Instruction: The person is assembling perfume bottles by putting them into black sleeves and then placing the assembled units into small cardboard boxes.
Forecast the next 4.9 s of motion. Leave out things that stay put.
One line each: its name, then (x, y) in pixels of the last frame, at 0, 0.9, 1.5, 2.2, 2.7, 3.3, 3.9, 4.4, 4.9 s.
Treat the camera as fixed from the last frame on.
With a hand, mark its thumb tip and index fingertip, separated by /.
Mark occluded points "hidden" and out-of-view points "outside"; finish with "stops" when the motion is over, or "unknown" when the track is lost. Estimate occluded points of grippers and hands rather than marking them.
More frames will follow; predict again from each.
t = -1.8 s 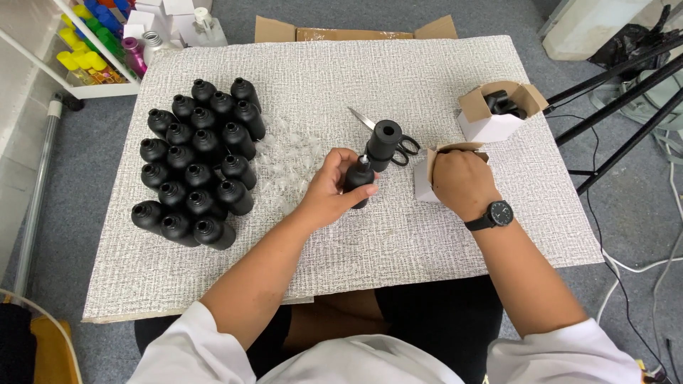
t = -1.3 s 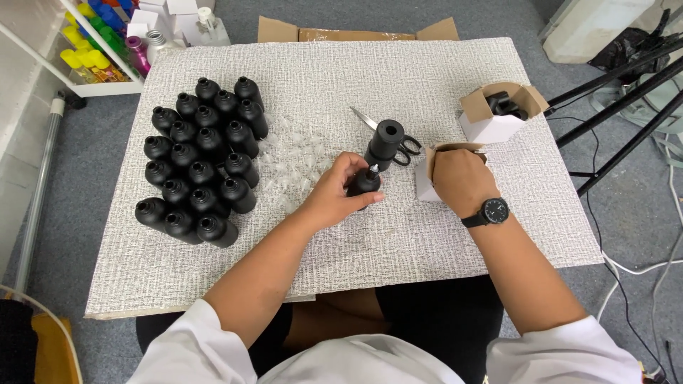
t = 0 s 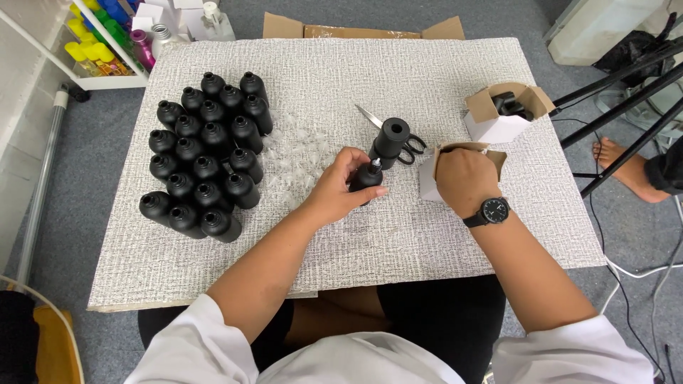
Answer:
black perfume bottle: (366, 180) (365, 178) (367, 178) (367, 180) (367, 180) (368, 181) (363, 177) (349, 180) (346, 181)
small black spray head: hidden hidden hidden (456, 165) (459, 164) (475, 168) (457, 164) (382, 172) (377, 170)
small black spray head: hidden hidden hidden hidden hidden hidden (458, 162) (388, 169) (386, 163)
left hand: (384, 190)/(365, 161) (383, 189)/(364, 160) (384, 189)/(364, 159) (384, 192)/(368, 161) (384, 192)/(369, 161) (385, 192)/(368, 162) (379, 183)/(368, 157) (375, 180)/(370, 167) (371, 177)/(368, 171)
right hand: (448, 167)/(454, 176) (452, 170)/(454, 177) (451, 167)/(456, 179) (468, 166)/(457, 157) (473, 167)/(459, 156) (470, 158)/(465, 161) (461, 148)/(450, 156) (386, 184)/(395, 167) (384, 172)/(390, 165)

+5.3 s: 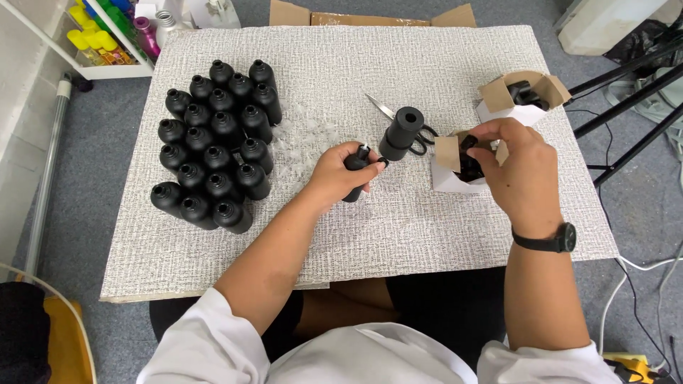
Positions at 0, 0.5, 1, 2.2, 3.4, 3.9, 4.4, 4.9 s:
black perfume bottle: (354, 173) (354, 173) (353, 172) (327, 154) (342, 142) (344, 147) stops
small white box of spray heads: (461, 167) (480, 166) (504, 159) (504, 153) stops
small black spray head: (382, 162) (382, 162) (381, 161) (344, 132) (375, 121) stops
left hand: (379, 169)/(377, 162) (379, 168)/(373, 163) (379, 168)/(373, 162) (348, 133)/(341, 136) (353, 148)/(351, 124) (355, 147)/(355, 127) stops
right hand: (474, 154)/(480, 135) (481, 193)/(483, 180) (504, 190)/(504, 175) (343, 139)/(343, 122) (381, 125)/(381, 111) (381, 128)/(384, 113) stops

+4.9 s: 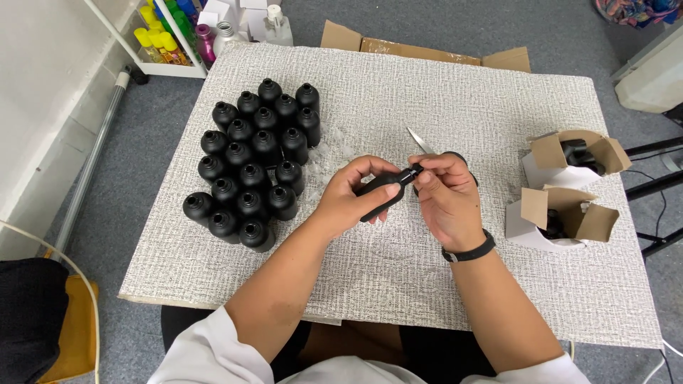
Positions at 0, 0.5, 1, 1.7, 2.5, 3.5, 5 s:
black perfume bottle: (380, 192) (379, 199) (378, 203) (376, 205) (374, 200) (374, 197) (370, 166)
small black spray head: (415, 170) (410, 169) (412, 178) (410, 179) (402, 173) (401, 165) (364, 126)
left hand: (393, 188)/(394, 173) (386, 178)/(394, 172) (386, 181)/(395, 179) (384, 183)/(392, 182) (380, 178)/(388, 176) (376, 173)/(387, 167) (349, 151)/(375, 135)
right hand: (423, 172)/(426, 163) (424, 171)/(421, 167) (420, 176)/(418, 169) (421, 177)/(418, 169) (410, 176)/(406, 167) (399, 179)/(403, 150) (377, 192)/(386, 168)

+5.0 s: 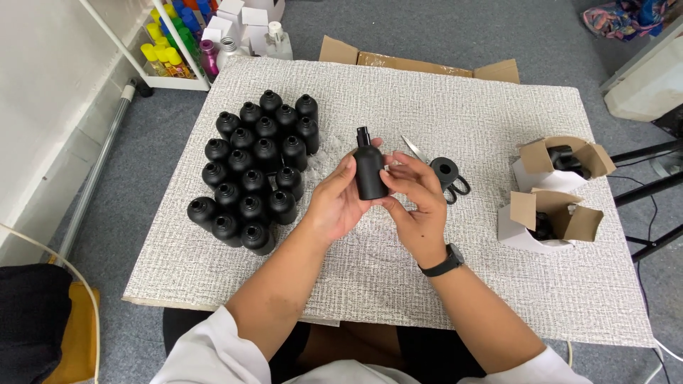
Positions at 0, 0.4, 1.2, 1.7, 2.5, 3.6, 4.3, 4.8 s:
black perfume bottle: (369, 171) (365, 169) (376, 178) (378, 179) (385, 185) (437, 192) (411, 193) (411, 193)
small black spray head: (363, 134) (357, 132) (367, 141) (382, 143) (393, 155) hidden (418, 179) (418, 179)
left hand: (349, 157)/(373, 142) (363, 166)/(359, 144) (366, 160)/(384, 147) (368, 163)/(382, 150) (382, 177)/(388, 150) (480, 193)/(489, 183) (551, 173)/(562, 154) (548, 180)/(543, 165)
right hand: (376, 195)/(384, 172) (371, 200)/(388, 176) (402, 185)/(373, 178) (398, 187)/(371, 183) (405, 186)/(393, 165) (552, 189)/(554, 179) (583, 166)/(587, 142) (576, 172)/(571, 156)

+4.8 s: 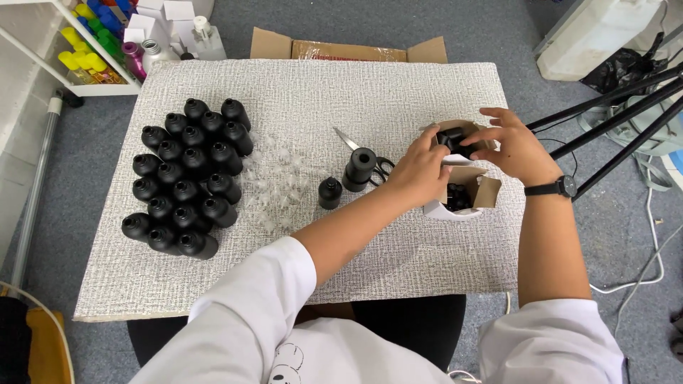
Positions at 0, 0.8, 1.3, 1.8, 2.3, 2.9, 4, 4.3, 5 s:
black perfume bottle: (330, 193) (330, 193) (283, 142) (278, 149) (273, 157) (274, 161) (274, 160) (275, 160) (298, 165)
small black spray head: (330, 182) (330, 182) (284, 107) (303, 136) hidden hidden hidden hidden hidden
black cylindrical bottle cap: (466, 148) (435, 150) (320, 114) (308, 132) (306, 146) (307, 152) (302, 152) (301, 152) (322, 144)
left hand: (446, 167)/(444, 152) (333, 219)/(318, 162) (289, 145)/(283, 120) (290, 150)/(283, 135) (287, 158)/(278, 142) (290, 160)/(281, 148) (295, 161)/(284, 152) (296, 161)/(284, 153) (297, 158)/(303, 162)
right hand: (472, 156)/(468, 141) (426, 150)/(435, 135) (320, 118)/(321, 101) (317, 136)/(317, 123) (310, 153)/(310, 135) (309, 156)/(307, 142) (302, 153)/(302, 144) (299, 152)/(298, 144) (325, 141)/(319, 146)

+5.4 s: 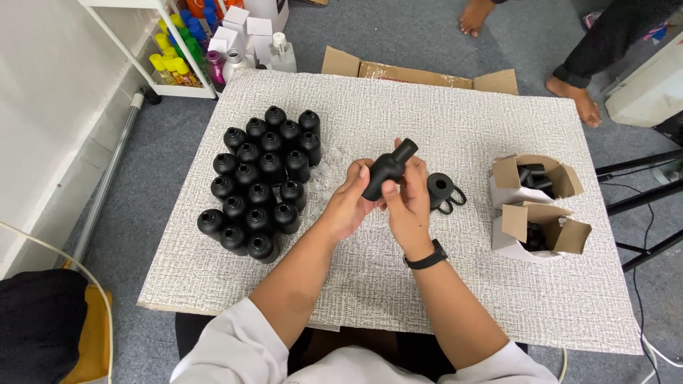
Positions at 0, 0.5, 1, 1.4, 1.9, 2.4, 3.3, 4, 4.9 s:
black perfume bottle: (383, 176) (380, 172) (373, 166) (377, 170) (374, 167) (373, 174) (373, 173) (373, 170) (373, 178)
black cylindrical bottle cap: (406, 149) (383, 139) (385, 139) (400, 146) (383, 135) (381, 140) (375, 139) (381, 135) (388, 147)
left hand: (360, 165)/(374, 166) (371, 175)/(371, 164) (385, 181)/(368, 148) (379, 176)/(371, 151) (371, 167)/(365, 147) (373, 169)/(369, 144) (370, 171)/(366, 152) (375, 177)/(367, 151) (355, 160)/(365, 159)
right hand: (389, 179)/(392, 149) (388, 176)/(393, 146) (388, 173)/(390, 149) (397, 173)/(392, 154) (369, 182)/(393, 146) (355, 193)/(391, 153) (355, 192)/(383, 147) (360, 189)/(391, 144) (400, 172)/(388, 157)

